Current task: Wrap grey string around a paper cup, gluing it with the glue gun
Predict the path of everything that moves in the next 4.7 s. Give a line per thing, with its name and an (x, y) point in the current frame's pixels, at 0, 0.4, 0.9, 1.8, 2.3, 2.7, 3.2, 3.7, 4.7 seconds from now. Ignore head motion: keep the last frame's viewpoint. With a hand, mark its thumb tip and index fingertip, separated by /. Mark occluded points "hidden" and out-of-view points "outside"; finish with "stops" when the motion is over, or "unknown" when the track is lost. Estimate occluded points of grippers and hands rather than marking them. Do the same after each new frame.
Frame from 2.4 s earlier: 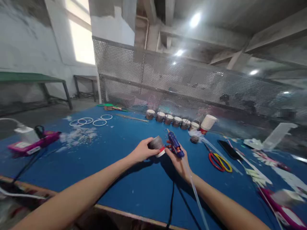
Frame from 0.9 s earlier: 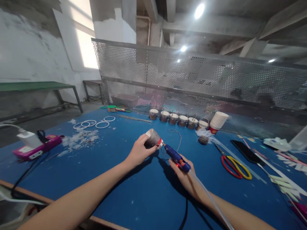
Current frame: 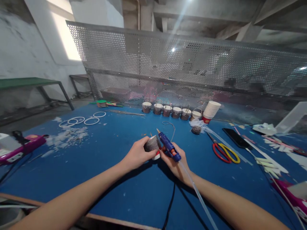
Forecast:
paper cup wrapped in grey string: (153, 147) (154, 148) (155, 148) (149, 138) (145, 134) stops
blue hot glue gun: (168, 146) (169, 144) (172, 143) (172, 144) (167, 151) (165, 153) (166, 151) (167, 151) (168, 149)
left hand: (157, 150)/(152, 149) (155, 152)/(152, 151) (152, 146)/(149, 151) (149, 146)/(145, 143) (147, 142)/(146, 139) stops
right hand: (161, 152)/(163, 151) (162, 150)/(164, 151) (162, 148)/(166, 150) (164, 147)/(165, 151) (161, 154)/(164, 159) (160, 156)/(164, 161) (161, 154)/(164, 160) (161, 153)/(165, 159) (162, 152)/(166, 159)

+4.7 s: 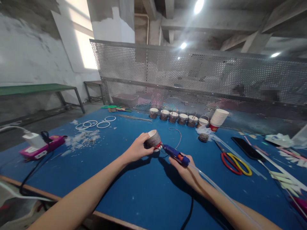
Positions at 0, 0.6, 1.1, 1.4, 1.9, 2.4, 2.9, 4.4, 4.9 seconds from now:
paper cup wrapped in grey string: (153, 140) (154, 141) (154, 141) (154, 141) (155, 143) (160, 148) (161, 154) (163, 154) (164, 147)
blue hot glue gun: (176, 155) (177, 152) (173, 160) (176, 156) (181, 148) (179, 151) (179, 152) (179, 150) (183, 148)
left hand: (154, 147)/(155, 144) (153, 148)/(153, 144) (154, 149)/(153, 145) (153, 148)/(152, 144) (154, 149)/(154, 144) (162, 152)/(159, 150) (161, 156)/(159, 154) (159, 151)/(157, 155) (156, 150)/(161, 147)
right hand: (170, 158)/(174, 165) (171, 154)/(179, 164) (167, 162)/(173, 169) (169, 158)/(176, 166) (173, 149)/(179, 161) (169, 157)/(171, 154) (171, 157)/(173, 158) (171, 154)/(174, 156) (174, 150)/(172, 149)

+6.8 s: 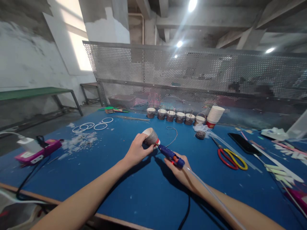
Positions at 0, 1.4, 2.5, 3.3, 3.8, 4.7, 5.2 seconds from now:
paper cup wrapped in grey string: (151, 137) (151, 138) (158, 150) (160, 154) (161, 155) (161, 144) (156, 145)
blue hot glue gun: (171, 156) (173, 153) (175, 151) (175, 150) (177, 146) (178, 147) (175, 149)
left hand: (153, 145)/(151, 142) (151, 146)/(150, 143) (160, 154)/(157, 153) (160, 157)/(158, 155) (159, 147)/(154, 153) (156, 151)/(161, 143) (155, 149)/(152, 146)
right hand: (166, 158)/(170, 164) (167, 156)/(172, 163) (166, 155)/(169, 157) (168, 156)/(170, 156) (170, 151)/(172, 152) (170, 152)/(169, 148) (169, 153)/(168, 150)

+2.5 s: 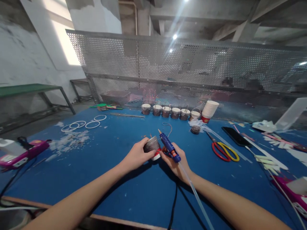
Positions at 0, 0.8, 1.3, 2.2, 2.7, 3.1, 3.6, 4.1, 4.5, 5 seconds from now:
paper cup wrapped in grey string: (153, 147) (155, 151) (155, 151) (156, 141) (151, 142) (146, 137) (144, 140) (139, 137) (136, 133) (137, 133)
blue hot glue gun: (169, 147) (170, 146) (172, 142) (173, 143) (169, 145) (174, 136) (161, 140) (156, 148) (152, 153) (149, 154)
grey string: (171, 130) (171, 130) (171, 128) (170, 127) (171, 129) (160, 146) (169, 131) (166, 134) (164, 137) (164, 138)
left hand: (155, 151)/(151, 149) (155, 153)/(153, 152) (153, 144)/(149, 150) (150, 148)/(156, 140) (150, 146)/(147, 143) (144, 140)/(140, 140) (140, 144)/(138, 141) (136, 143)/(135, 141) (135, 139)/(132, 138) (134, 139)/(133, 138)
right hand: (161, 152)/(164, 153) (163, 153)/(165, 153) (165, 147)/(167, 149) (165, 148)/(164, 144) (164, 149)/(163, 146) (167, 138)/(166, 138) (156, 143)/(155, 143) (150, 151)/(151, 154) (148, 158)/(148, 160) (145, 158)/(146, 162)

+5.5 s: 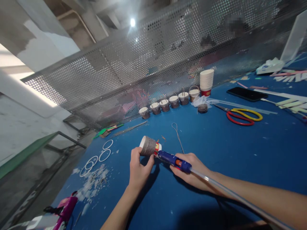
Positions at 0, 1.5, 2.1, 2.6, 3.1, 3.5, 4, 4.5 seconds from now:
paper cup wrapped in grey string: (150, 146) (151, 148) (151, 148) (152, 148) (152, 149) (152, 149) (158, 155) (160, 158)
blue hot glue gun: (174, 161) (178, 156) (179, 156) (176, 164) (179, 154) (180, 147) (191, 136) (192, 136)
grey string: (178, 137) (179, 137) (180, 137) (180, 139) (180, 138) (170, 159) (171, 149) (171, 151)
left hand: (150, 154)/(148, 153) (151, 156)/(148, 155) (151, 156)/(148, 154) (151, 156)/(148, 153) (150, 156)/(149, 154) (151, 156)/(150, 155) (155, 161)/(153, 158) (157, 162)/(154, 160)
right hand: (172, 166)/(178, 170) (175, 163)/(186, 169) (176, 162)/(185, 167) (174, 170)/(183, 174) (176, 160)/(187, 167) (176, 155)/(189, 165) (180, 145)/(179, 144) (182, 145)/(181, 144)

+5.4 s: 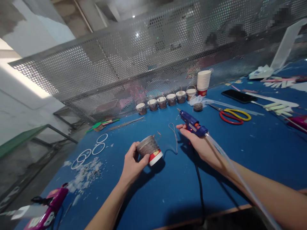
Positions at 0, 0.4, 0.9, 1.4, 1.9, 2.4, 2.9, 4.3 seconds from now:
paper cup wrapped in grey string: (150, 150) (156, 154) (158, 151) (153, 149) (151, 147) (147, 144) stops
blue hot glue gun: (192, 123) (174, 143) (170, 146) (171, 145) (171, 149) (174, 150) (169, 156) (173, 151)
grey string: (176, 142) (174, 131) stops
left hand: (148, 153)/(143, 153) (153, 157)/(149, 148) (155, 156)/(155, 142) (153, 153)/(148, 143) (153, 151)/(148, 148) (149, 150)/(144, 147) stops
right hand: (180, 129)/(179, 128) (166, 153)/(164, 148) (166, 153)/(167, 152) (166, 153)/(168, 152) (166, 158)/(167, 158) (167, 155)/(175, 161) (165, 162)/(175, 167) (168, 156)/(178, 163)

